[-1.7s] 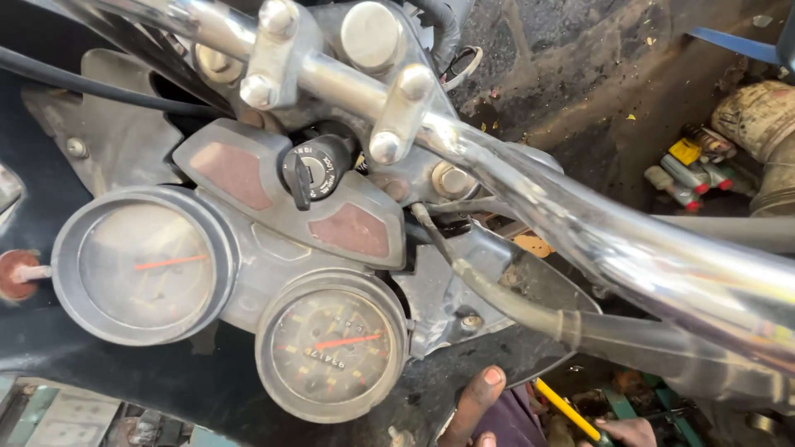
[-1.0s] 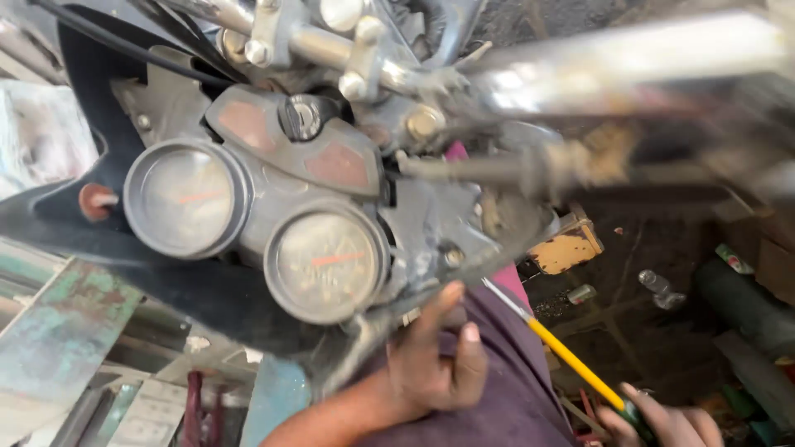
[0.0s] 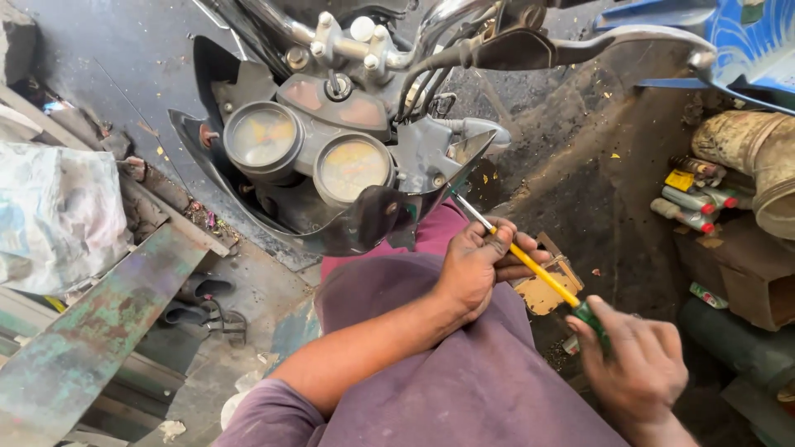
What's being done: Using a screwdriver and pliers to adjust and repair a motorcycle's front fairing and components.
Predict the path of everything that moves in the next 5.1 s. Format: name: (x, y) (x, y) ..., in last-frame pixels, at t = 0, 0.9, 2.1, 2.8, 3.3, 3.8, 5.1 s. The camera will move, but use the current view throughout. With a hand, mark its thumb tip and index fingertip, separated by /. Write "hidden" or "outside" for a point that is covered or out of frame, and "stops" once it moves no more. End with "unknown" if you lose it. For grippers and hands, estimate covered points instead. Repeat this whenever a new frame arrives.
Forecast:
yellow screwdriver with green handle: (547, 278) (551, 278) (549, 281) (544, 275) (548, 271) (527, 238) (534, 271)
left hand: (505, 227)/(512, 228) (507, 229)/(511, 232) (505, 229)/(510, 231) (509, 228)/(512, 229) (511, 223)/(507, 222) (507, 256)/(507, 254) (459, 257)/(457, 247)
right hand: (573, 312)/(597, 296) (595, 299)/(590, 291) (575, 306)/(586, 293) (575, 307)/(585, 300) unknown

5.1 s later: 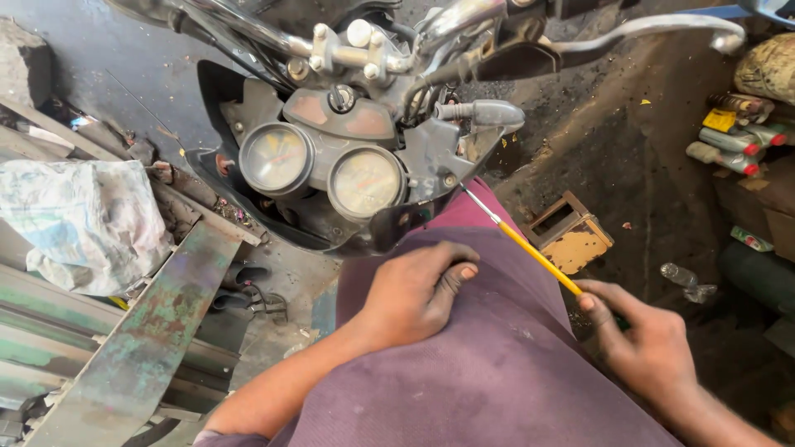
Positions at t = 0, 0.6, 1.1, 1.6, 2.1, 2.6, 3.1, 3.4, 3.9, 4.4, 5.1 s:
yellow screwdriver with green handle: (551, 268) (575, 259) (580, 250) (537, 152) (543, 121) (533, 119) (544, 119) (546, 115) (552, 117) (553, 126) (552, 132)
black motorcycle front fairing: (329, 241) (331, 246) (336, 233) (354, 247) (342, 241) (342, 240) (352, 221) (342, 223) (334, 221) (364, 239) (370, 237)
left hand: (473, 274)/(472, 263) (497, 180)/(479, 158) (473, 169)/(468, 152) (469, 227)/(463, 182) (466, 222)/(467, 226) (465, 229)/(466, 232) (444, 178)/(437, 165) (455, 184)/(431, 152) (460, 182)/(444, 150) (439, 171)/(461, 140) (434, 194)/(466, 143)
right hand: (585, 299)/(585, 280) (604, 287)/(586, 287) (598, 279)/(577, 275) (509, 202)/(514, 179) (494, 167)/(513, 136) (489, 163)/(505, 133) (487, 165)/(504, 136) (482, 168)/(502, 132) (492, 171)/(501, 145) (491, 174)/(499, 147) (490, 181)/(501, 151)

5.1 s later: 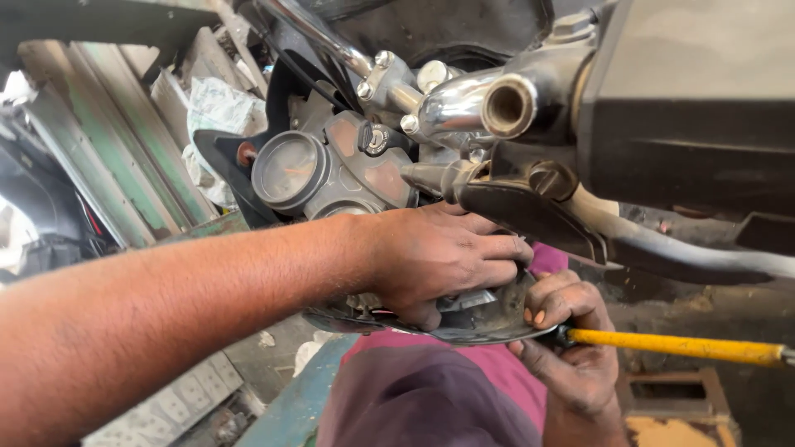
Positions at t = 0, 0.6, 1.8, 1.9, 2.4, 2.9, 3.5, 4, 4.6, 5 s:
yellow screwdriver with green handle: (646, 343) (647, 321) (627, 336) (627, 335) (618, 342) outside outside outside outside outside
black motorcycle front fairing: (335, 318) (340, 305) (339, 350) (336, 351) (334, 356) (334, 345) (329, 347) (317, 333) (311, 318) (313, 315)
left hand: (425, 319)/(502, 281) (434, 301)/(503, 272) (485, 301)/(525, 261) (491, 303)/(532, 260) (488, 301)/(545, 251) (479, 291)/(538, 288) (486, 291)/(533, 287) (483, 286)/(515, 283) (468, 276)/(512, 277) (477, 275)/(522, 270)
right hand: (515, 347)/(548, 321) (509, 333)/(549, 309) (521, 325)/(559, 333) (530, 319)/(563, 333) (518, 333)/(571, 316) outside outside outside outside outside

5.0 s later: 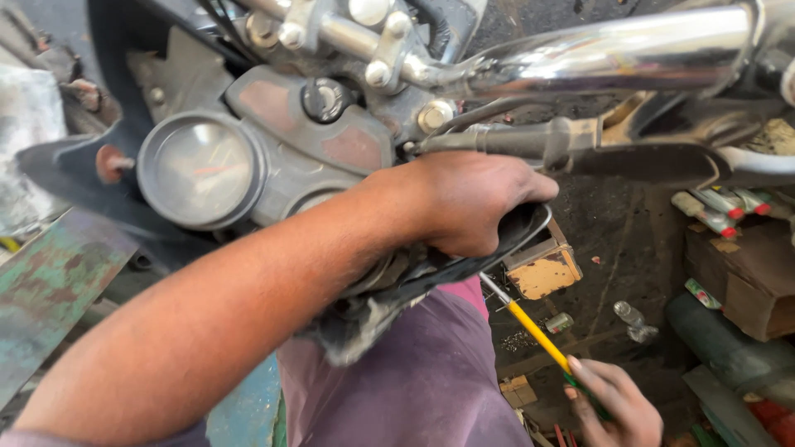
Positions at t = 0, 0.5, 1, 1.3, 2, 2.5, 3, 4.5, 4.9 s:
yellow screwdriver with green handle: (548, 345) (547, 342) (535, 371) (534, 367) (535, 366) (563, 389) (570, 400) (574, 392) (576, 396)
black motorcycle front fairing: (323, 329) (310, 307) (303, 310) (282, 303) (294, 297) (302, 319) stops
left hand: (493, 229)/(533, 212) (449, 217)/(563, 149) (468, 235)/(578, 200) (480, 228)/(543, 207) (468, 225)/(553, 200) (544, 386)/(524, 369) (551, 329)/(553, 307) (547, 338)/(540, 322) (546, 354)/(552, 331)
right hand: (575, 389)/(574, 363) (593, 402)/(580, 373) (567, 410)/(560, 380) (563, 406)/(548, 386) (574, 406)/(552, 396) (572, 440)/(595, 411) outside outside outside

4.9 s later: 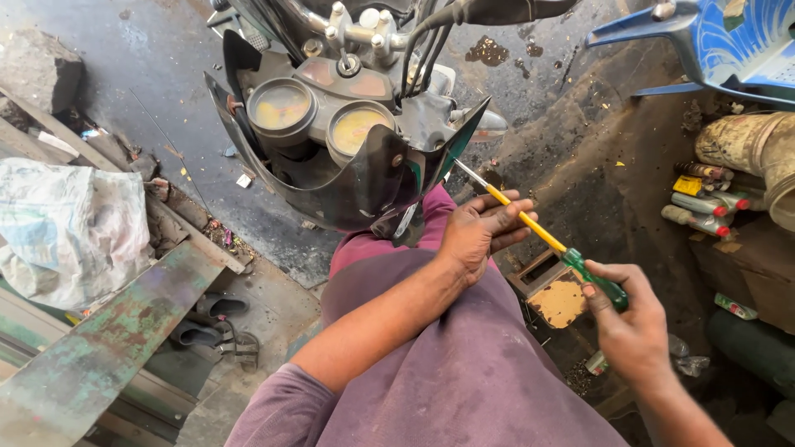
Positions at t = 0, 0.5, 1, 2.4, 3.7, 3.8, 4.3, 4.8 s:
left hand: (512, 205)/(515, 195) (511, 201)/(512, 199) (510, 199)/(515, 192) (459, 147)/(444, 137) (495, 161)/(467, 156) (496, 160)/(467, 155) (480, 162)/(464, 158) (487, 158)/(463, 159)
right hand: (591, 282)/(593, 264) (589, 282)/(597, 264) (586, 283)/(597, 262) (573, 266)/(577, 240) (565, 273)/(564, 263) (565, 275)/(573, 257) (562, 272)/(571, 251) (563, 273)/(564, 257)

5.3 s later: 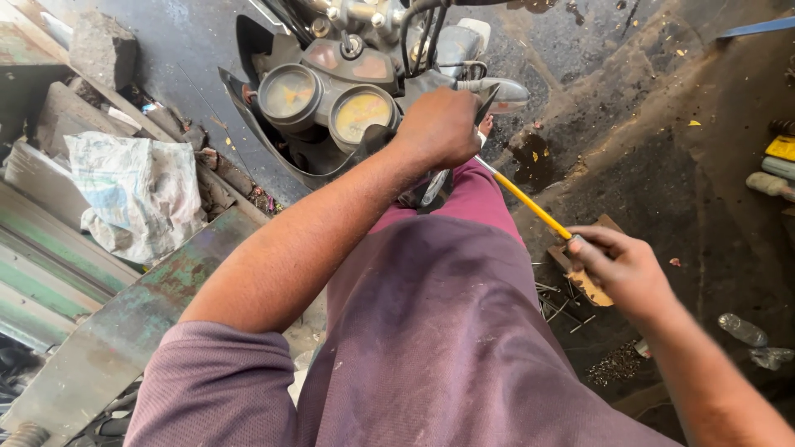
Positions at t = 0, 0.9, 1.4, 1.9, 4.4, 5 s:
yellow screwdriver with green handle: (544, 216) (542, 217) (548, 227) (551, 349) (416, 255) (406, 151)
red-handled pliers: hidden hidden hidden hidden (556, 312) (476, 210)
black motorcycle front fairing: (330, 176) (326, 177) (324, 157) (375, 116) (375, 116) (341, 150)
left hand: (486, 125)/(465, 125) (487, 124)/(467, 122) (477, 125)/(460, 115) (507, 291)/(533, 268) (420, 271)/(409, 264) (420, 160)/(425, 145)
right hand: (571, 247)/(565, 233) (578, 248)/(574, 226) (558, 267)/(570, 246) (531, 384)/(551, 373) (552, 317)/(551, 305) (490, 246)/(464, 210)

